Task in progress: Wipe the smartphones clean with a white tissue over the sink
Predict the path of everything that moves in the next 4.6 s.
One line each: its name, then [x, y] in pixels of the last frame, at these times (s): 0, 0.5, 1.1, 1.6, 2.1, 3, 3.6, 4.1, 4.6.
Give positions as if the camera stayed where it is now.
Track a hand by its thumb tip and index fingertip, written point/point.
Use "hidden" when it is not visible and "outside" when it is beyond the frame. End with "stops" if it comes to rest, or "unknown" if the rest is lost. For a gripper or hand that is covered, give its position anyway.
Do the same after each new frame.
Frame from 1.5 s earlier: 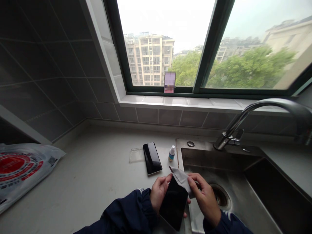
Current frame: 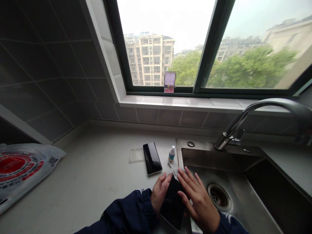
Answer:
smartphone with lilac back: [173, 201] [173, 199] [174, 199] [174, 195] [174, 191] [173, 201] [174, 203] [175, 189] hidden
white tissue: [175, 173] [171, 185] [173, 181] [175, 194] [173, 202] [170, 180] [177, 178] [174, 195] [171, 181]
left hand: [167, 172]/[180, 173] [164, 169]/[179, 170] [163, 168]/[181, 170] [163, 168]/[180, 173] [164, 168]/[183, 172] [166, 170]/[182, 175] [167, 173]/[186, 175] [162, 167]/[182, 173] unknown
right hand: [182, 193]/[177, 175] [175, 211]/[168, 192] [179, 202]/[172, 186] [172, 229]/[165, 205] [173, 229]/[166, 223] [176, 206]/[170, 186] [179, 199]/[175, 180] [170, 233]/[162, 205] [178, 202]/[172, 184]

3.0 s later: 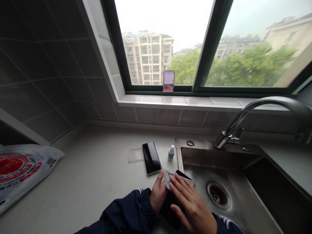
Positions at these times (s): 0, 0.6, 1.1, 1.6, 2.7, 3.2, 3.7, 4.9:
smartphone with lilac back: [172, 200] [173, 202] [175, 188] hidden [173, 198] [172, 196] [173, 208] hidden
white tissue: [170, 179] [176, 177] [173, 195] [170, 181] [171, 184] [172, 182] [171, 182] [171, 173]
right hand: [175, 205]/[169, 185] [178, 198]/[174, 179] [169, 233]/[161, 205] [178, 201]/[171, 183] outside/[170, 190] [178, 229]/[173, 188] outside/[173, 189] [180, 214]/[175, 180]

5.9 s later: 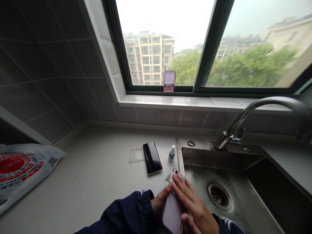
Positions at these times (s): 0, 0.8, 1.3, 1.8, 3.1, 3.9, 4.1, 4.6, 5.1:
smartphone with lilac back: [174, 205] [174, 204] [175, 208] [175, 208] [172, 195] [177, 201] [177, 203] [179, 204] [175, 200]
white tissue: [170, 178] [170, 174] [172, 176] [172, 176] [179, 186] [175, 178] [176, 173] [180, 170] [176, 184]
left hand: [172, 183]/[187, 182] [171, 181]/[186, 181] [174, 184]/[186, 224] [175, 184]/[186, 223] [169, 176]/[187, 188] [174, 189]/[187, 184] [177, 195]/[189, 181] [181, 203]/[191, 183] [176, 194]/[184, 180]
right hand: [183, 219]/[174, 185] [181, 212]/[175, 183] [182, 208]/[177, 182] [181, 206]/[177, 183] outside/[171, 197] [180, 226]/[172, 191] [179, 216]/[175, 185] [182, 207]/[177, 180] [182, 209]/[175, 194]

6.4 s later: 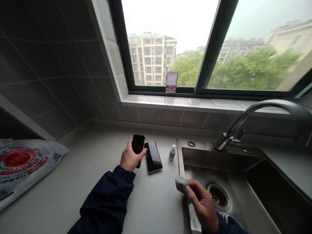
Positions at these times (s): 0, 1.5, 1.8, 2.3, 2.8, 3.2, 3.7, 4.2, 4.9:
smartphone with lilac back: [138, 148] [136, 156] stops
large black square-cornered smartphone: [154, 157] [154, 157] [153, 154] [153, 154] [151, 150] [149, 147] [174, 168] [192, 189] [185, 195]
white tissue: [181, 185] [176, 187] [177, 187] [176, 187] [175, 188] [177, 190] [186, 202] [190, 210] [195, 221]
left hand: [145, 147]/[136, 141] [158, 166]/[156, 148] [152, 181]/[166, 164] [153, 174]/[163, 169] [150, 164]/[158, 164] [148, 163]/[155, 166] [174, 194]/[178, 204] [191, 218]/[205, 223] [183, 189]/[190, 187]
right hand: [187, 187]/[183, 186] [182, 189]/[179, 190] [183, 189]/[180, 192] [182, 189]/[180, 192] [181, 190]/[179, 192] [182, 189]/[179, 190] [190, 188]/[182, 178] [198, 177]/[190, 175] [186, 180]/[183, 187]

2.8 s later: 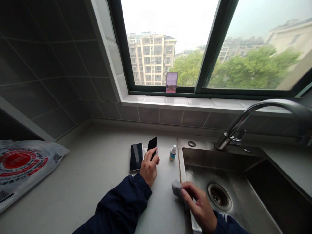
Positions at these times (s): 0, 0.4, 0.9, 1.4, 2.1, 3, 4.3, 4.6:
large black square-cornered smartphone: [152, 150] [149, 147] [175, 169] [193, 190] [186, 196] [175, 181] [172, 178] [174, 181]
white tissue: [176, 189] [178, 191] [187, 203] [191, 211] [196, 222] [194, 195] [194, 181] [195, 178]
left hand: [150, 165]/[158, 164] [149, 164]/[156, 166] [176, 195]/[180, 205] [192, 218]/[207, 224] [185, 189]/[191, 188] [170, 171]/[179, 173] [167, 169]/[177, 172] [165, 168]/[183, 173]
right hand: [182, 191]/[180, 192] [183, 190]/[181, 191] [191, 189]/[183, 179] [199, 177]/[191, 175] [188, 181]/[184, 187] [190, 176]/[184, 174] [194, 175]/[188, 172] [197, 171]/[191, 169]

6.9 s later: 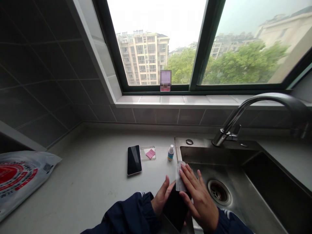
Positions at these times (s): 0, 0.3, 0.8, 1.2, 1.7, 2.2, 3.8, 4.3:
large black square-cornered smartphone: [178, 198] [179, 197] [179, 197] [177, 196] [175, 191] [176, 190] [176, 195] hidden
white tissue: hidden [181, 177] [181, 177] [175, 189] [166, 206] [167, 202] [180, 176] [177, 179]
left hand: [169, 174]/[187, 175] [169, 174]/[190, 176] [168, 174]/[188, 176] [167, 170]/[186, 175] [160, 168]/[182, 174] [159, 169]/[179, 171] [168, 177]/[181, 170] unknown

